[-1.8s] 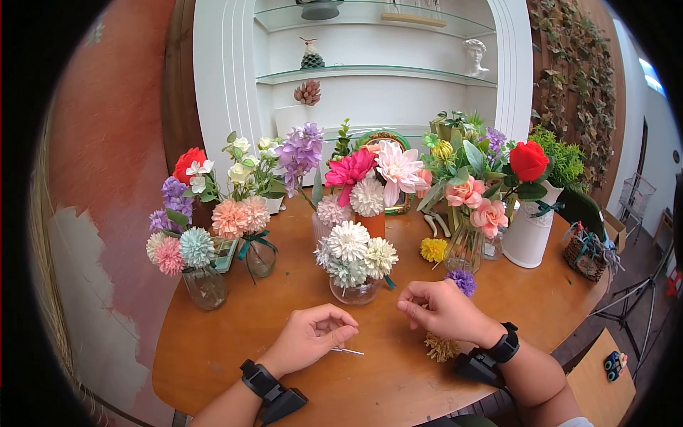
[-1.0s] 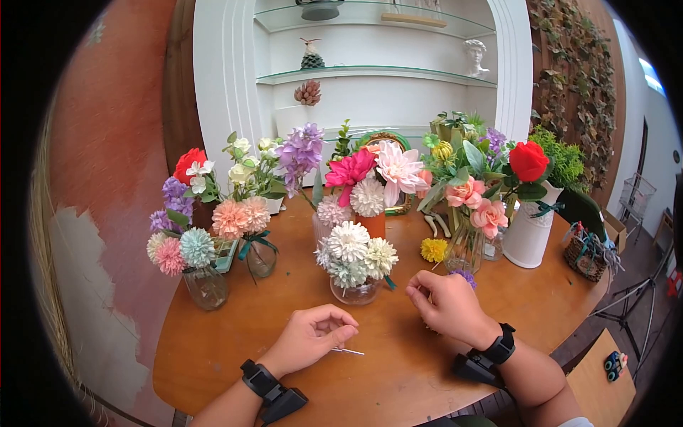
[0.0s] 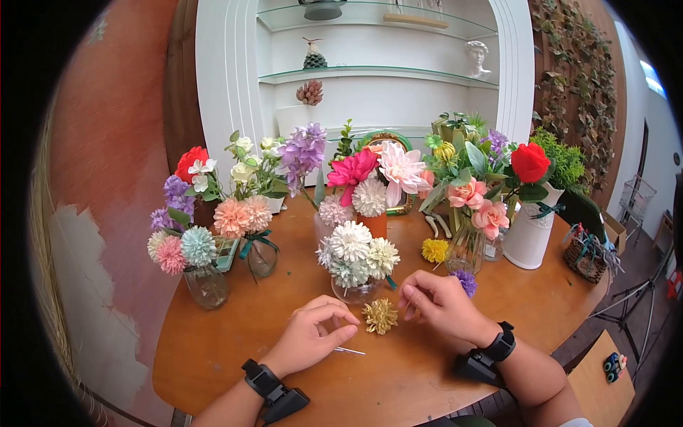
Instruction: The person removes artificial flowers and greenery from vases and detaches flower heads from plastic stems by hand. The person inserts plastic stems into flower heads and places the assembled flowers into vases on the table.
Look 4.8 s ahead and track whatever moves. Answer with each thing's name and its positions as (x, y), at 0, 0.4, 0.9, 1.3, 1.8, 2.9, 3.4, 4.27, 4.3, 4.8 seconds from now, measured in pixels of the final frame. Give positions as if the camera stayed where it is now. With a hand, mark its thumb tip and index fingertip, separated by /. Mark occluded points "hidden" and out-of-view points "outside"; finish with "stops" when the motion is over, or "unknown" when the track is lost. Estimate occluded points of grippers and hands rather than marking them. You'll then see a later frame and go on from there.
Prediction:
golden pompom flower head: (379, 316) (367, 323) (349, 326) (341, 315) stops
thin white plastic stem: hidden hidden hidden hidden (388, 305) (377, 320) stops
left hand: (353, 330)/(354, 323) (350, 333)/(354, 313) (353, 344)/(350, 320) (341, 323)/(336, 308) (331, 307)/(326, 290) (338, 312)/(332, 293) stops
right hand: (408, 288)/(407, 295) (399, 304)/(387, 310) (401, 305)/(387, 304) (395, 309)/(390, 317) (418, 308)/(405, 306) (409, 328)/(394, 328) (408, 328)/(393, 328) (403, 333)/(390, 331) stops

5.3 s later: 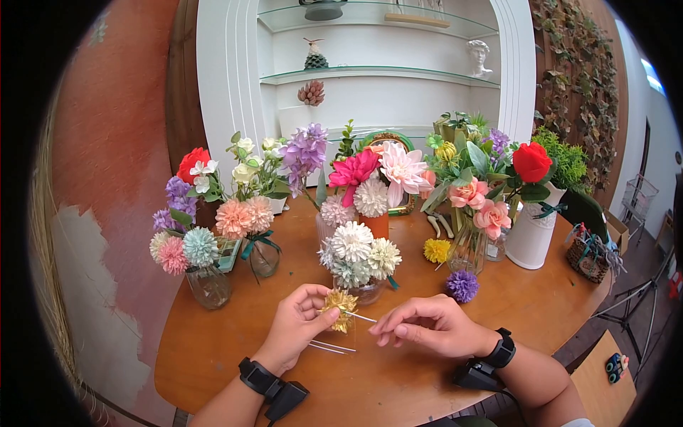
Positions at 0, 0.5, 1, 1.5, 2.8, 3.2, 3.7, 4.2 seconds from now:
golden pompom flower head: (340, 309) (333, 303) (328, 298) (332, 296) (337, 298) (342, 302) (344, 286) (346, 300)
thin white plastic stem: (370, 319) (369, 307) (369, 305) (369, 313) (373, 312) (374, 315) (376, 303) (366, 328)
left hand: (337, 310)/(331, 293) (333, 306)/(326, 292) (331, 303)/(319, 289) (328, 304)/(325, 291) (329, 310)/(330, 299) (333, 313)/(335, 300) (336, 310)/(335, 282) (363, 336)/(370, 326)
right hand: (399, 332)/(382, 329) (400, 312)/(389, 310) (400, 307)/(399, 305) (395, 324)/(393, 324) (396, 319)/(396, 321) (397, 322)/(397, 325) (394, 313)/(391, 318) (378, 341)/(373, 345)

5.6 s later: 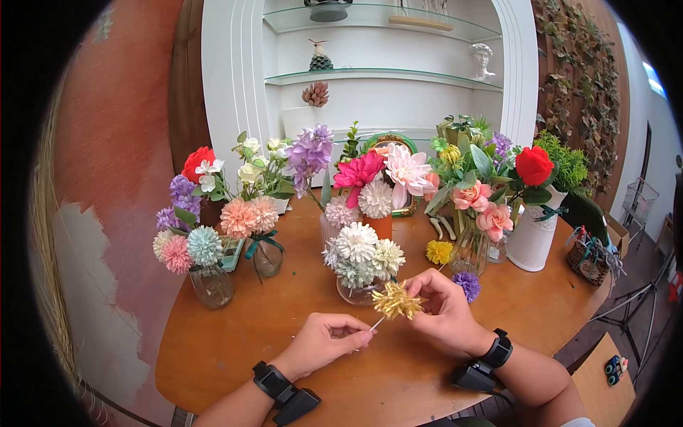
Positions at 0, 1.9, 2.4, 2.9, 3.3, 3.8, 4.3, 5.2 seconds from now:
golden pompom flower head: (397, 302) (445, 243) (421, 263) (425, 257) (403, 272) (399, 280) (397, 312) (436, 273)
thin white plastic stem: (376, 325) (412, 248) (391, 271) (395, 266) (375, 276) (398, 307) (420, 334) (402, 290)
right hand: (407, 315)/(410, 295) (450, 263)/(459, 255) (429, 282)/(435, 271) (435, 275)/(442, 264) (416, 289)/(417, 280) (422, 278)/(423, 272) (422, 297)/(407, 286) (421, 286)/(432, 267)

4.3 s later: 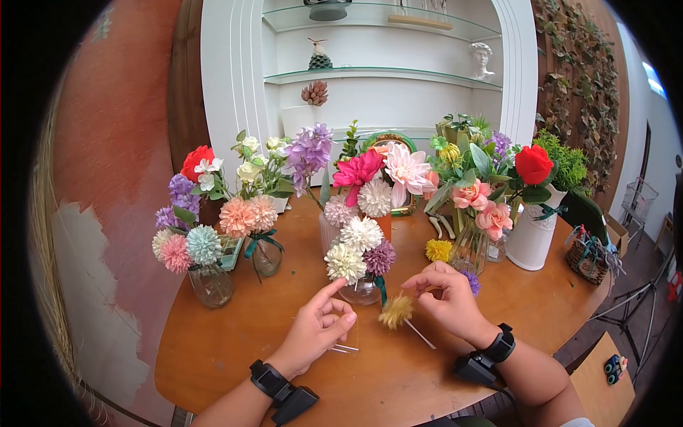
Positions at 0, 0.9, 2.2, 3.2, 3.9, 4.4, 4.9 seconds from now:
golden pompom flower head: (396, 311) (435, 272) (401, 245) (366, 258) (373, 261) stops
thin white plastic stem: (419, 333) (401, 289) hidden hidden hidden hidden hidden
right hand: (422, 296)/(406, 284) (420, 285)/(431, 266) (413, 228)/(398, 226) (364, 244)/(378, 237) (449, 239)/(444, 263) (450, 262)/(463, 268) (445, 277)/(460, 270)

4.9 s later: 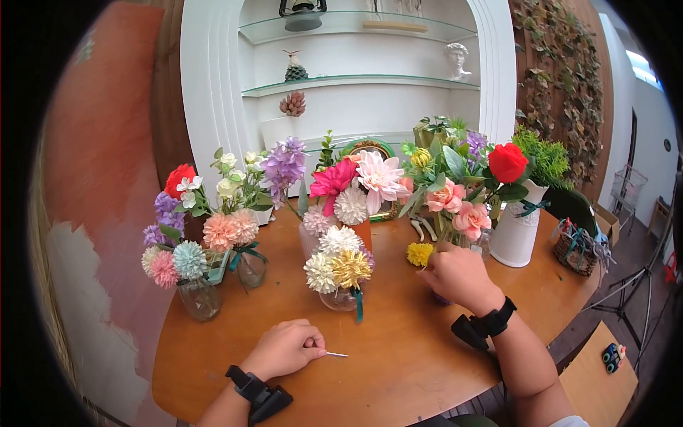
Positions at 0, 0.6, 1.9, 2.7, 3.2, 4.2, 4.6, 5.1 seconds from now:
bright yellow pompom flower head: (419, 254) (414, 254) (362, 347) (398, 351) (296, 284) (309, 309) stops
thin white plastic stem: (334, 354) (337, 356) (348, 336) (416, 273) (393, 288) (342, 341) stops
left hand: (323, 353)/(318, 348) (327, 354)/(321, 349) (342, 328)/(343, 313) (396, 362)/(385, 339) (302, 294)/(300, 271) (317, 321)/(318, 314) stops
right hand: (425, 280)/(440, 272) (416, 278)/(421, 268) (379, 312)/(364, 321) (423, 261)/(400, 271) (405, 292)/(381, 294) (373, 375)/(353, 365) (372, 377)/(349, 365) (369, 377)/(347, 365)

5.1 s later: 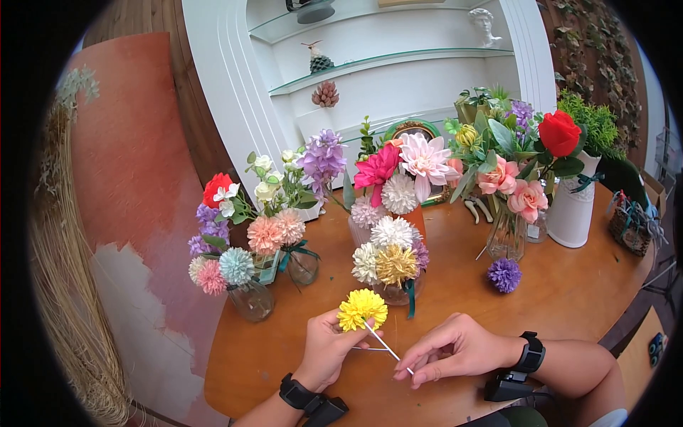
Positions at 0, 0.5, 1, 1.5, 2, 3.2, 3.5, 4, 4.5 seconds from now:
thin white plastic stem: (387, 347) (388, 346) (391, 342) (389, 338) (389, 336) (390, 331) (392, 328) (391, 331) (385, 330)
left hand: (371, 322)/(372, 312) (371, 322)/(370, 308) (371, 326)/(367, 302) (369, 323)/(364, 298) (368, 323)/(367, 302) (362, 321)/(366, 307) (362, 322)/(368, 307) (364, 322)/(368, 308) (356, 318)/(358, 300)
right hand: (417, 381)/(395, 368) (416, 377)/(396, 366) (414, 370)/(396, 359) (415, 362)/(394, 351) (413, 360)/(394, 349) (413, 350)/(394, 340) (417, 346)/(399, 339) (417, 348)/(398, 340) (411, 350)/(393, 341)

